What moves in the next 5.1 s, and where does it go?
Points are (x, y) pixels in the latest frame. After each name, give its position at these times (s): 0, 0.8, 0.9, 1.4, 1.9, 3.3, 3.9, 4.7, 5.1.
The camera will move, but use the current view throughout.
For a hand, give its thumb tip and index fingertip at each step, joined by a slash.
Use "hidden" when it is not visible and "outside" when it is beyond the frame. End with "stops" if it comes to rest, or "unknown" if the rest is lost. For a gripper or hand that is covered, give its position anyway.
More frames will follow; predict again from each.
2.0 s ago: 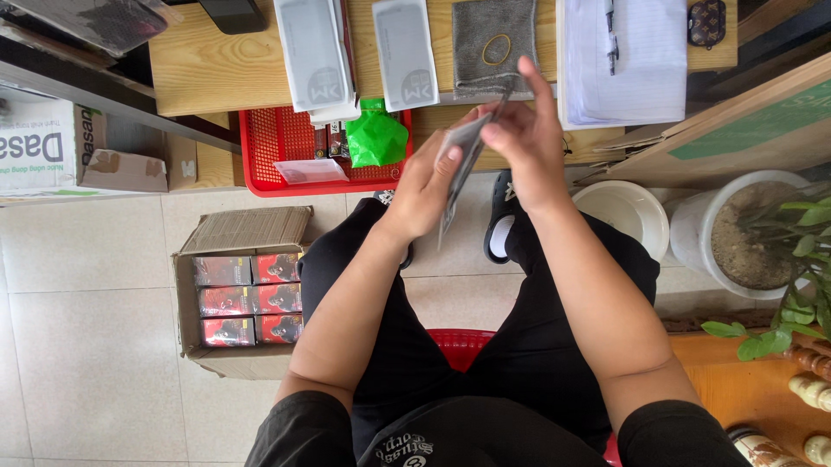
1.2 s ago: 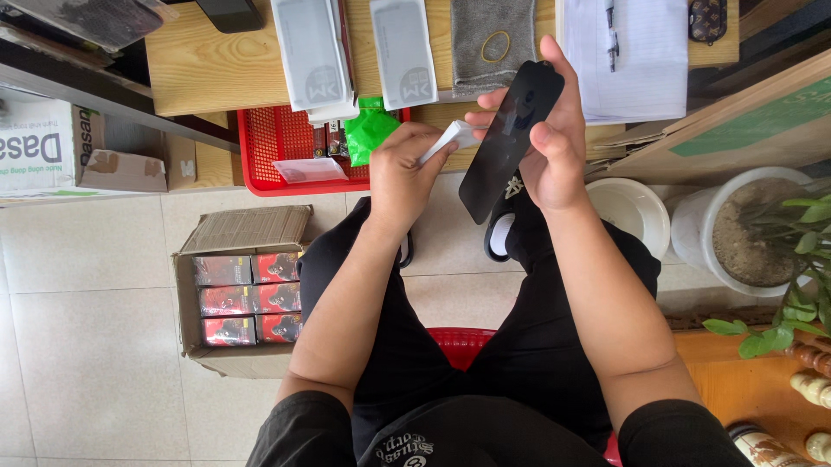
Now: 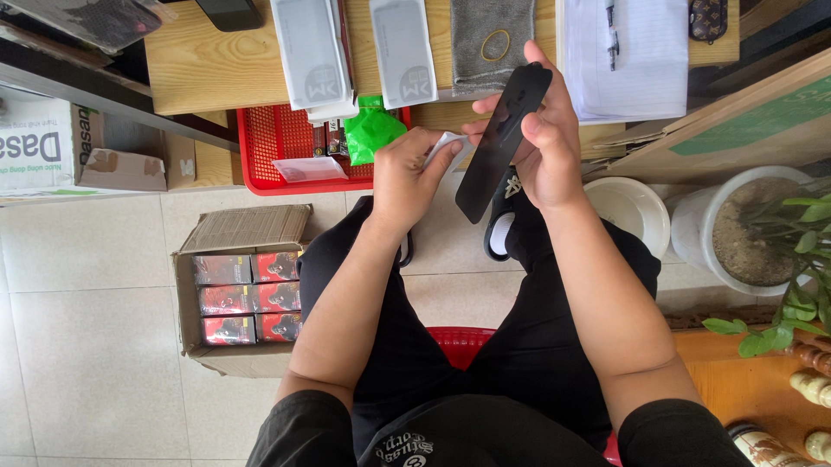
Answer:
black glass screen protector: (504, 141) (539, 101) (541, 99) (537, 100) (535, 102) hidden hidden hidden hidden
white paper sleeves with grey logo: (444, 145) (444, 150) (447, 151) (445, 150) (445, 153) (450, 165) (446, 157) (431, 115) (479, 143)
left hand: (457, 150)/(452, 154) (449, 151)/(451, 150) (450, 151)/(452, 150) (452, 153)/(455, 147) (461, 155)/(464, 145) (432, 126)/(432, 121) (452, 145)/(441, 137) (416, 117)/(414, 137) (475, 152)/(447, 165)
right hand: (525, 122)/(529, 52) (584, 81)/(587, 63) (584, 81)/(588, 67) (574, 81)/(582, 67) (548, 89)/(593, 59) (462, 150)/(460, 114) (462, 146)/(469, 98) (424, 179)/(423, 201) (518, 101)/(499, 133)

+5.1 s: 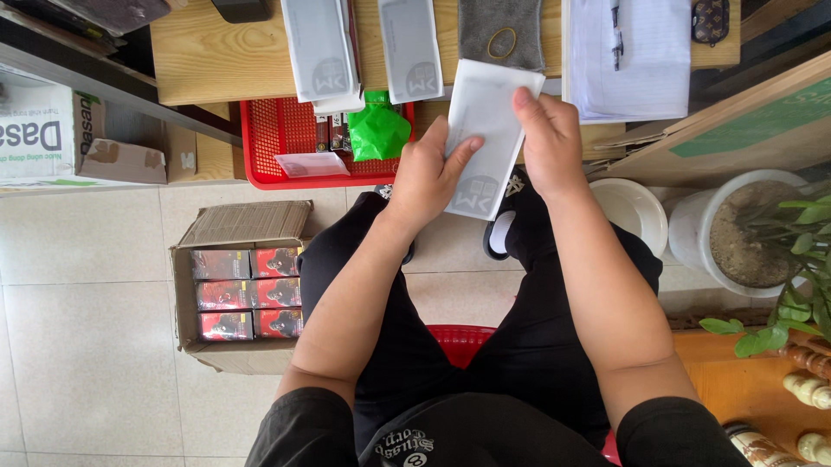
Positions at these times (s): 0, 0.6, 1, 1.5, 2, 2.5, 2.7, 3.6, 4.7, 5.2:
white paper sleeves with grey logo: (486, 139) (462, 119) (413, 122) (429, 105) (374, 65) (314, 42) (316, 42) stops
white paper sleeves with grey logo: (410, 45) (410, 45) (410, 45) (410, 45) (410, 45) (410, 45) (410, 45) (418, 41) (500, 44) (415, 132)
left hand: (484, 146)/(454, 159) (434, 114)/(442, 137) (361, 91)/(383, 112) (422, 110)/(418, 108) (370, 79)/(334, 62) (301, 73)/(297, 49) (307, 80)/(299, 50) (418, 87)/(408, 107) (461, 143)/(458, 139) (383, 111)/(469, 116)
right hand: (526, 97)/(506, 129) (488, 106)/(476, 128) (434, 166)/(432, 188) (447, 150)/(439, 168) (442, 157)/(439, 172) (442, 159)/(439, 173) (440, 162)/(439, 176) (451, 156)/(447, 160) (470, 135)/(462, 149) (432, 200)/(434, 215)

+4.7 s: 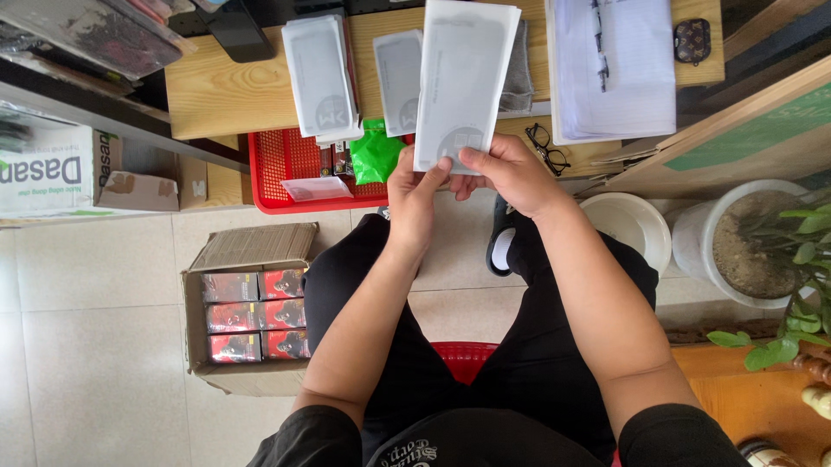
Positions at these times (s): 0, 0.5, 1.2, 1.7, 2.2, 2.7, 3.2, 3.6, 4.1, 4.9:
white paper sleeves with grey logo: (462, 88) (383, 172) (399, 167) (416, 177) (506, 246) (507, 248) (485, 225) (470, 213) (441, 187) (391, 168)
black screen protectors with eagle print: hidden hidden (412, 90) (423, 92) (533, 158) (590, 120) (495, 181) (478, 212) (455, 190) (416, 173)
left hand: (451, 166)/(448, 162) (370, 142)/(453, 143) (391, 146)/(464, 161) (431, 138)/(465, 155) (501, 224)/(546, 250) (500, 233)/(551, 232) (458, 185)/(534, 194) (447, 166)/(521, 191) (424, 160)/(485, 155) (376, 142)/(431, 131)
right hand: (458, 158)/(452, 172) (425, 221)/(427, 235) (431, 204)/(431, 198) (491, 159)/(486, 162) (590, 145)/(515, 110) (680, 78)/(626, 49) (548, 116)/(493, 109) (527, 131)/(480, 119) (503, 163)/(476, 117) (439, 239)/(406, 186)

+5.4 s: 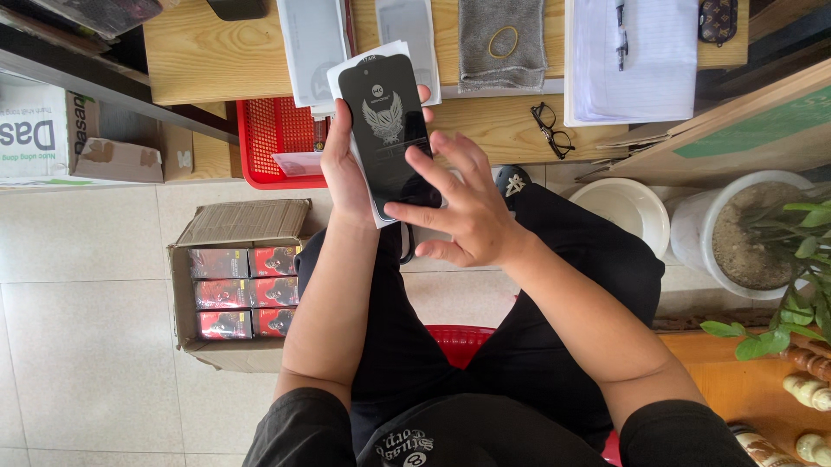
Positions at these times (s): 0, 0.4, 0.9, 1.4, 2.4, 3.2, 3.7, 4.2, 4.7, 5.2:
white paper sleeves with grey logo: (383, 134) (430, 158) (432, 160) (389, 137) (448, 181) (434, 160) (458, 184) (439, 170) (451, 171) (412, 147)
black screen protectors with eagle print: (390, 136) (434, 162) (435, 164) (393, 140) (454, 188) (435, 164) (461, 191) (442, 173) (462, 171) (424, 144)
left hand: (341, 105)/(410, 90) (400, 125)/(463, 135) (400, 126)/(459, 118) (347, 105)/(413, 92) (436, 146)/(486, 175) (395, 113)/(460, 116) (451, 157)/(492, 172) (405, 144)/(472, 132) (429, 130)/(468, 135) (387, 113)/(431, 109)
right hand: (422, 257)/(384, 215) (469, 188)/(470, 115) (447, 217)/(422, 151) (407, 274)/(372, 224) (496, 188)/(477, 113) (427, 249)/(393, 203) (485, 203)/(458, 134) (502, 178)/(491, 100) (500, 184)/(495, 91) (477, 212)/(457, 131)

